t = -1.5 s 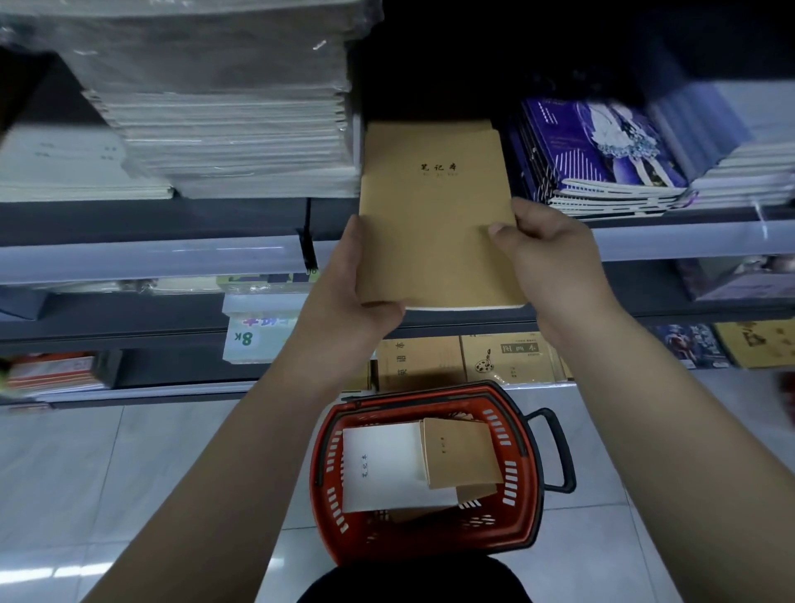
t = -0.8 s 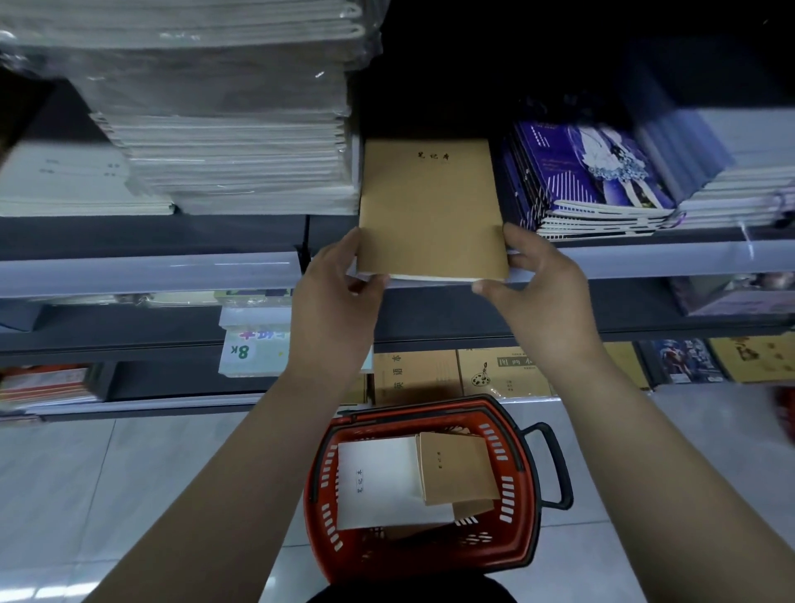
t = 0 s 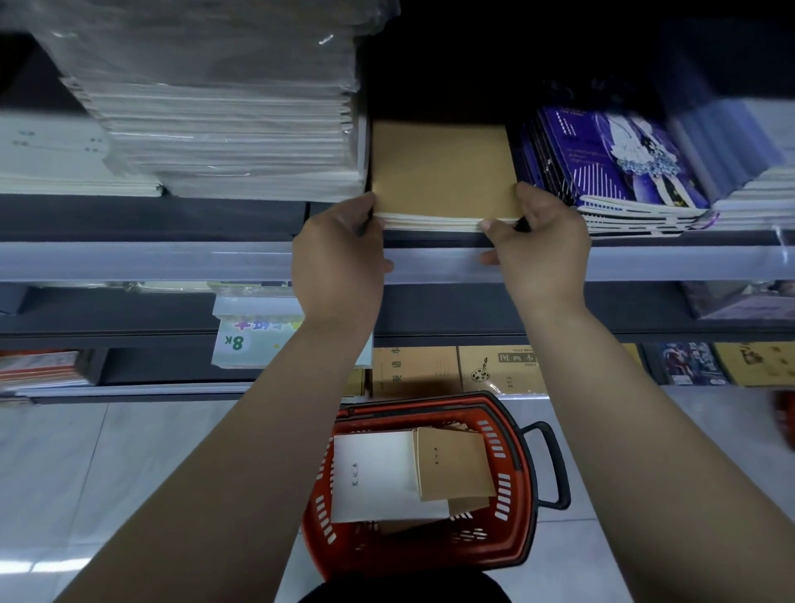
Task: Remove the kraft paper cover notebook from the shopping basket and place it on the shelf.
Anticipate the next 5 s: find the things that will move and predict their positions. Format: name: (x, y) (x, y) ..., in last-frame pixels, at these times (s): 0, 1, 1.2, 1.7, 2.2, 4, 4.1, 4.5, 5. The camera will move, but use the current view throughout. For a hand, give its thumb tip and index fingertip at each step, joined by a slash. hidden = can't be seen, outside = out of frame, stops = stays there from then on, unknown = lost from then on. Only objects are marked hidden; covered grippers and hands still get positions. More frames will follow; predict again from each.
left hand: (370, 214)/(379, 189) (446, 247)/(414, 203) (474, 284)/(442, 245) (496, 377)/(462, 336) (477, 402)/(452, 382) unknown
right hand: (485, 219)/(514, 183) (586, 239)/(555, 195) (571, 290)/(550, 243) (537, 365)/(527, 332) (493, 387)/(483, 370) (445, 442)/(450, 434) (448, 441)/(452, 430) (452, 449)/(453, 434) (444, 453)/(449, 440)

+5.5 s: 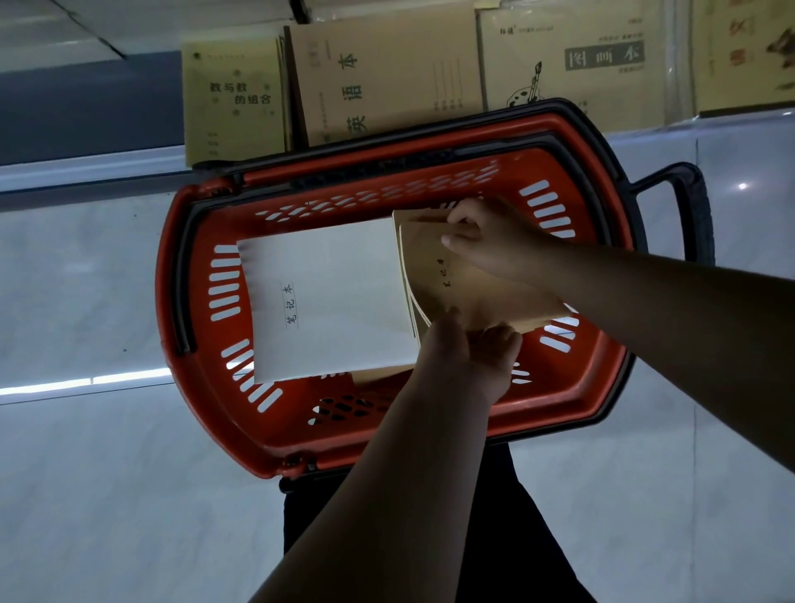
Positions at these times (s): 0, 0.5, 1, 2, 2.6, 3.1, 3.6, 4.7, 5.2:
kraft paper cover notebook: (478, 276) (489, 268) (457, 225) hidden hidden hidden hidden hidden hidden
left hand: (481, 303)/(495, 311) (413, 221)/(442, 241) (363, 149)/(384, 161) unknown
right hand: (441, 238)/(448, 223) (473, 188)/(473, 185) (565, 125)/(547, 79) unknown

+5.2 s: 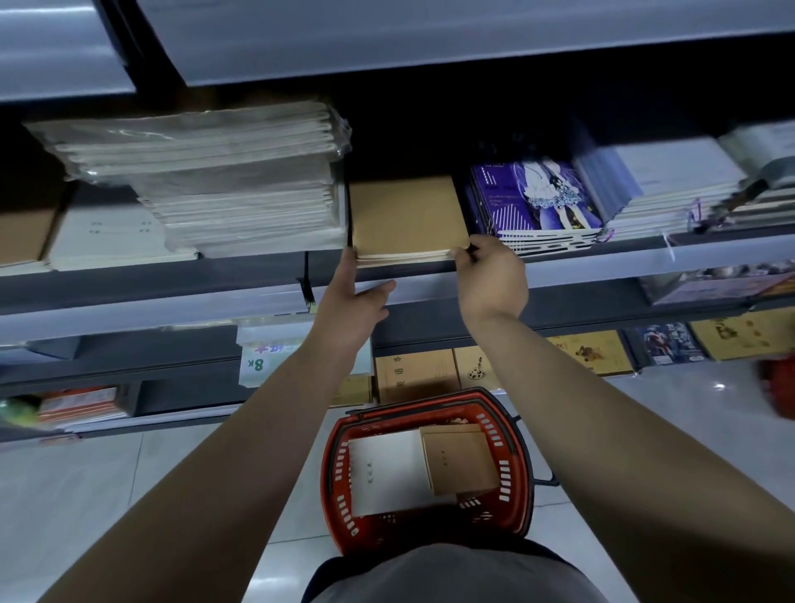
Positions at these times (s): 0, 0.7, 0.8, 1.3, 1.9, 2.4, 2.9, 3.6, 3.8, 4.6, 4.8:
left hand: (392, 281)/(373, 234) (356, 277)/(352, 241) (364, 276)/(359, 241) (421, 314)/(417, 287) (412, 445)/(437, 398) (432, 420)/(436, 415) (433, 447)/(441, 449) (439, 481)/(450, 486) (435, 484)/(443, 494) (424, 474)/(432, 480) (411, 454)/(419, 458)
right hand: (465, 246)/(461, 243) (461, 257)/(478, 241) (472, 257)/(489, 240) (536, 312)/(522, 280) (511, 379)/(496, 363) (482, 395)/(468, 407) (465, 406)/(459, 416) (454, 433)/(452, 430) (447, 441)/(450, 427) (464, 441)/(463, 431) (467, 441)/(462, 432)

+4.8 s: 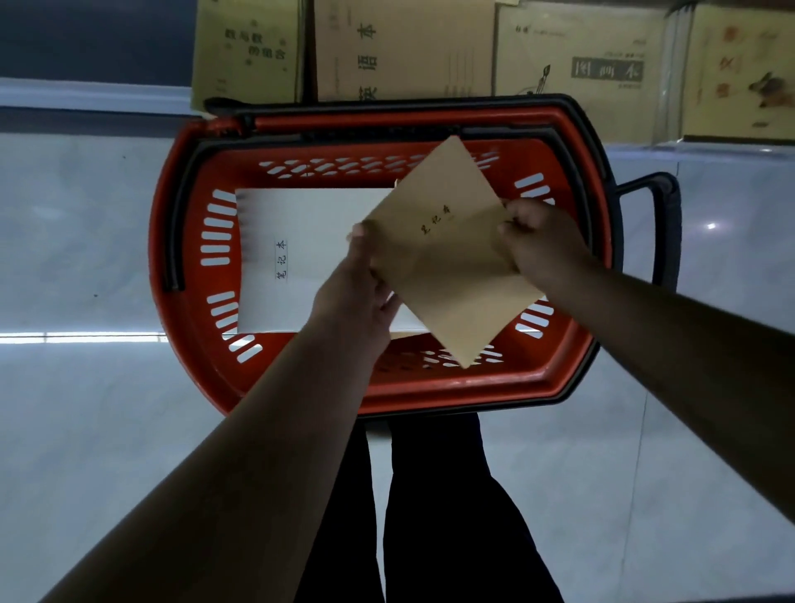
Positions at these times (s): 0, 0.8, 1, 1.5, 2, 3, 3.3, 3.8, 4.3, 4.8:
kraft paper cover notebook: (455, 251) (422, 112) (431, 10) hidden hidden hidden hidden hidden hidden hidden
left hand: (368, 227)/(384, 242) outside/(341, 26) outside unknown
right hand: (501, 219)/(491, 201) (557, 104)/(564, 18) (603, 46)/outside unknown

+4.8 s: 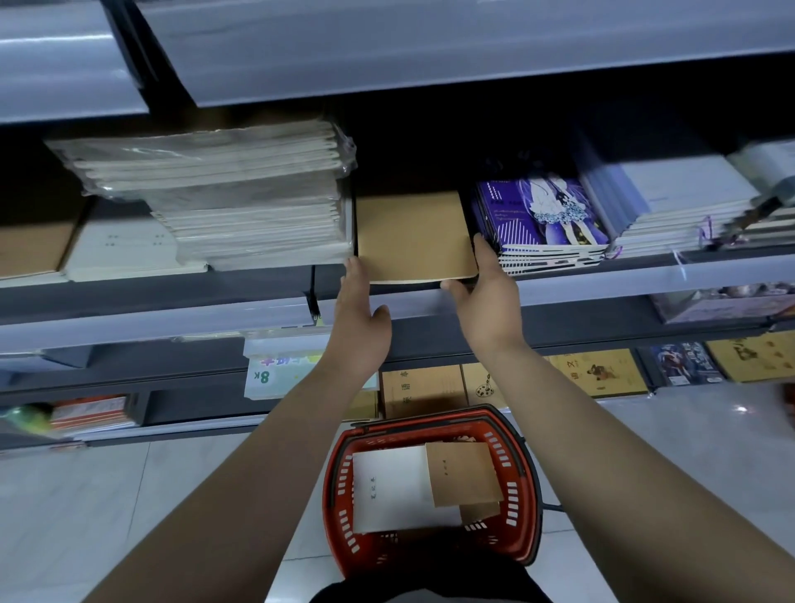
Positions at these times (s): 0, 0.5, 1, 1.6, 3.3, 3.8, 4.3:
left hand: (375, 309)/(353, 253) (365, 304)/(362, 243) (372, 308)/(377, 250) (433, 331)/(416, 297) unknown
right hand: (451, 276)/(480, 232) (444, 265)/(470, 233) (435, 270)/(468, 238) (477, 311)/(464, 294) (466, 445)/(467, 453) (450, 444)/(453, 433) (461, 448)/(459, 438)

